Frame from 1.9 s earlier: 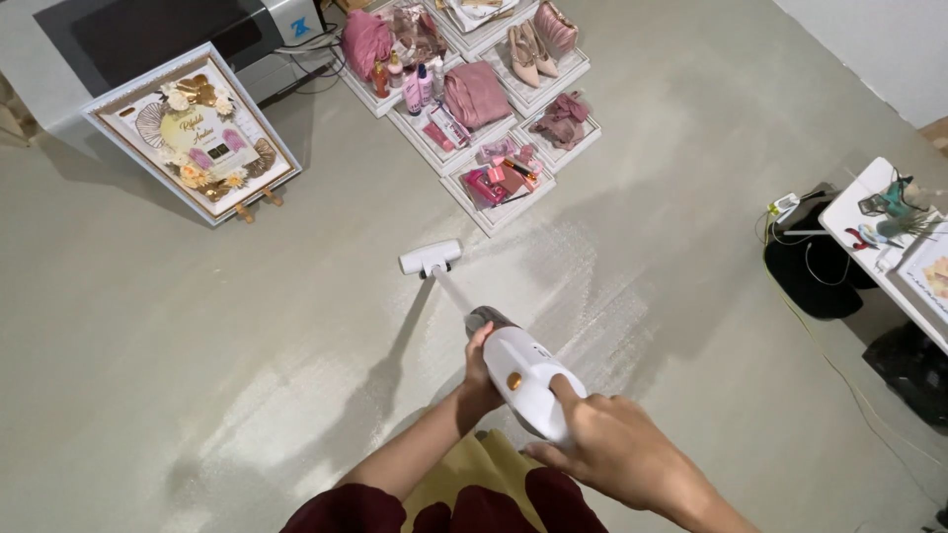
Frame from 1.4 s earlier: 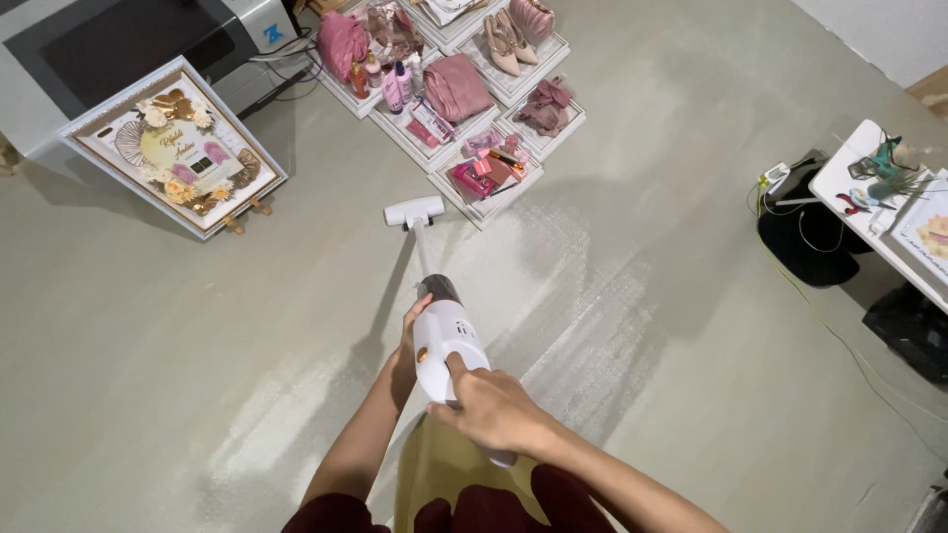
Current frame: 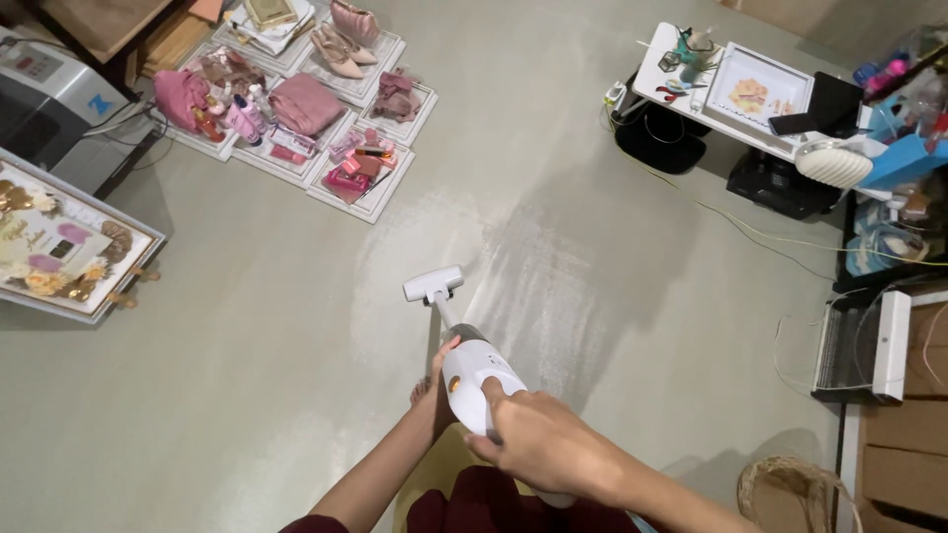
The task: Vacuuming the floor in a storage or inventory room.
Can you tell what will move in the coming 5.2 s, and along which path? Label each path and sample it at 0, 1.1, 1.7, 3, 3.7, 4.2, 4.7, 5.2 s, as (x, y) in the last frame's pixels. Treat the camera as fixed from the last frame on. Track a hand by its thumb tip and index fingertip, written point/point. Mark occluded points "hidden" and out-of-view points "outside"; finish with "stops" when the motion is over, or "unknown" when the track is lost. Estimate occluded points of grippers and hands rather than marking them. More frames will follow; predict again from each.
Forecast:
white stick vacuum cleaner: (470, 355) (522, 182) (535, 186) (622, 127) (563, 107) (613, 126) (583, 86) (560, 92)
left hand: (458, 335)/(493, 349) (519, 184)/(534, 206) (535, 192)/(557, 221) (605, 144)/(628, 165) (551, 117)/(566, 137) (596, 135)/(611, 162) (568, 100)/(581, 125) (547, 103)/(565, 123)
right hand: (470, 439)/(498, 400) (508, 209)/(530, 207) (533, 202)/(564, 204) (672, 113)/(680, 115) (572, 116)/(585, 119) (678, 108)/(679, 113) (636, 71)/(631, 69) (592, 92)/(595, 88)

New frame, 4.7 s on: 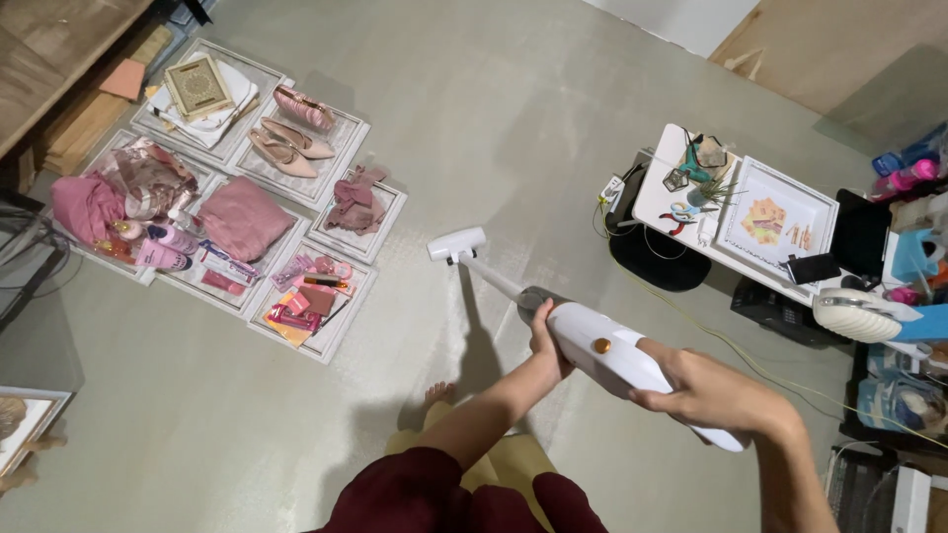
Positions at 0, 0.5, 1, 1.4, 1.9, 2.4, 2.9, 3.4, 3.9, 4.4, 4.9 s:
white stick vacuum cleaner: (563, 317) (536, 293) (593, 389) (570, 338) (552, 277) (606, 339) (567, 284) (578, 299) (569, 263) (543, 234) (580, 327)
left hand: (547, 299)/(564, 315) (522, 277)/(547, 290) (574, 365)/(608, 388) (556, 318)/(577, 344) (542, 263)/(556, 286) (591, 328)/(617, 352) (558, 271)/(579, 296) (570, 292)/(585, 314) (559, 255)/(578, 276) (532, 229)/(553, 248) (570, 317)/(594, 345)
right hand: (634, 397)/(627, 361) (572, 366)/(578, 338) (657, 488)/(673, 452) (603, 427)/(620, 405) (558, 336)/(580, 325) (661, 404)/(684, 395) (582, 347)/(605, 326) (627, 365)/(642, 350) (620, 319)/(629, 298) (554, 286)/(567, 277) (613, 411)/(642, 384)

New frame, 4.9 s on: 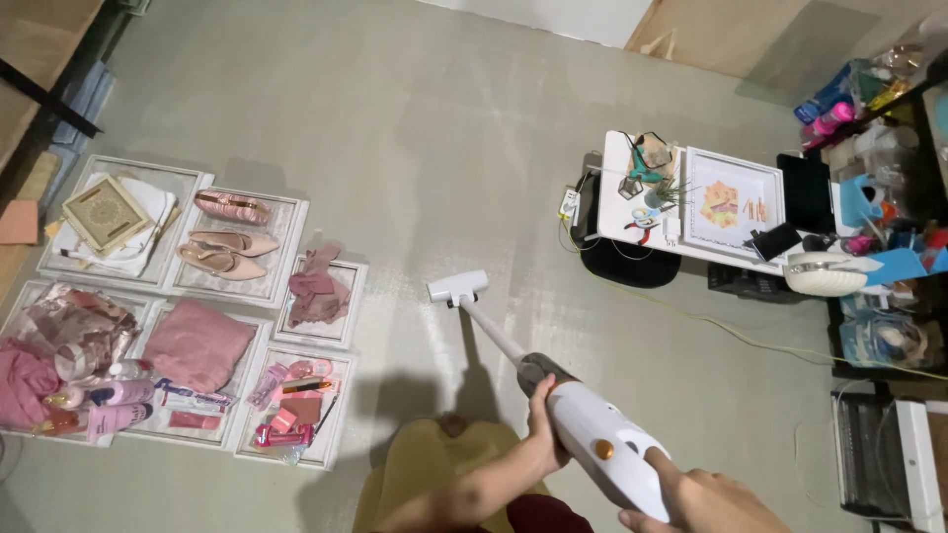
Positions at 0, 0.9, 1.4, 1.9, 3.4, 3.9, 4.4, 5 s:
white stick vacuum cleaner: (561, 394) (510, 439) (537, 499) outside outside outside outside outside
left hand: (547, 375)/(580, 390) (495, 407)/(524, 418) (524, 455)/(559, 465) (497, 510)/(535, 520) outside outside outside outside
right hand: (628, 514)/(646, 458) outside outside outside outside outside outside outside

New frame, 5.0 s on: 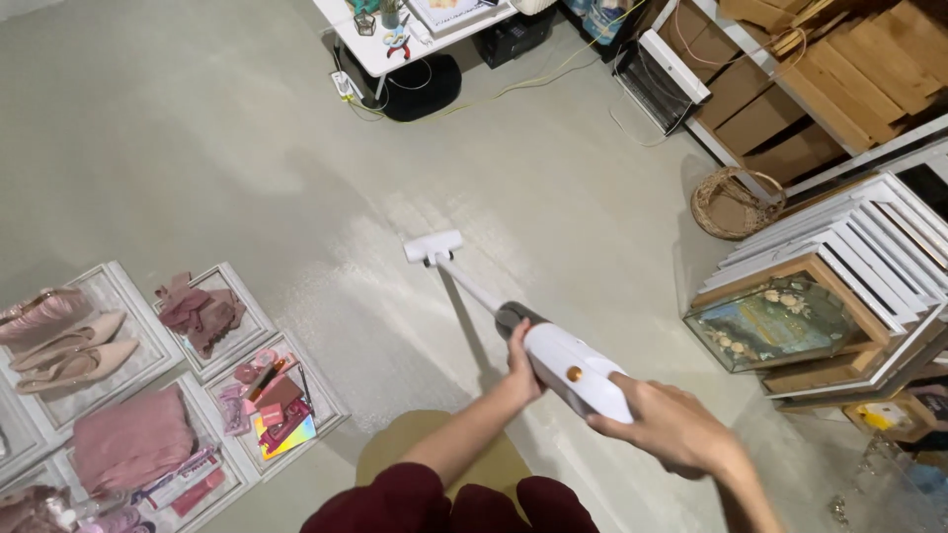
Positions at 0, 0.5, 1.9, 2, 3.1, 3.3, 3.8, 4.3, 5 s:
white stick vacuum cleaner: (538, 338) (513, 276) (544, 166) (533, 163) (424, 125) (408, 130) (462, 166) (472, 164) (552, 166)
left hand: (526, 319)/(553, 328) (501, 265)/(528, 276) (527, 173)/(541, 189) (516, 168)/(531, 185) (419, 138)/(449, 149) (405, 142)/(438, 153) (463, 179)/(493, 192) (464, 168)/(496, 186) (544, 174)/(571, 192)
right hand: (594, 420)/(611, 392) (557, 337)/(569, 318) (616, 177)/(609, 175) (600, 174)/(595, 173) (445, 134)/(454, 130) (420, 146)/(433, 138) (476, 169)/(504, 169) (478, 184)/(500, 178) (577, 176)/(604, 184)

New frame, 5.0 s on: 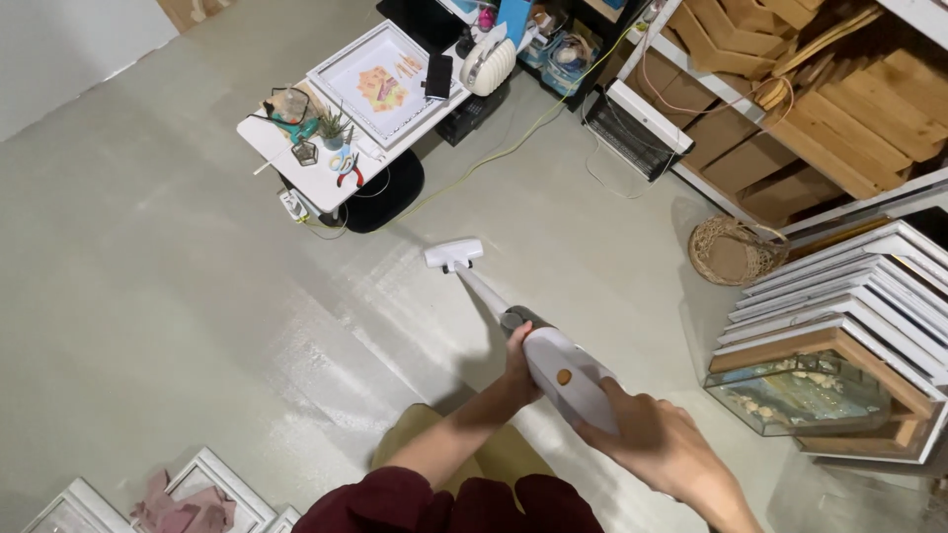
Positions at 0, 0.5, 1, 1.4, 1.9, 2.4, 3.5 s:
white stick vacuum cleaner: (536, 341) (508, 270) (545, 288) (547, 265) (522, 225) (591, 228) (652, 238)
left hand: (527, 321)/(561, 332) (500, 259)/(530, 278) (538, 283)/(569, 294) (538, 261)/(563, 273) (511, 222)/(541, 232) (570, 228)/(600, 236) (637, 234)/(648, 241)
right hand: (576, 426)/(608, 400) (515, 333)/(540, 296) (589, 345)/(606, 320) (584, 318)/(605, 299) (554, 279)/(562, 252) (658, 278)/(651, 242) (752, 282)/(736, 257)

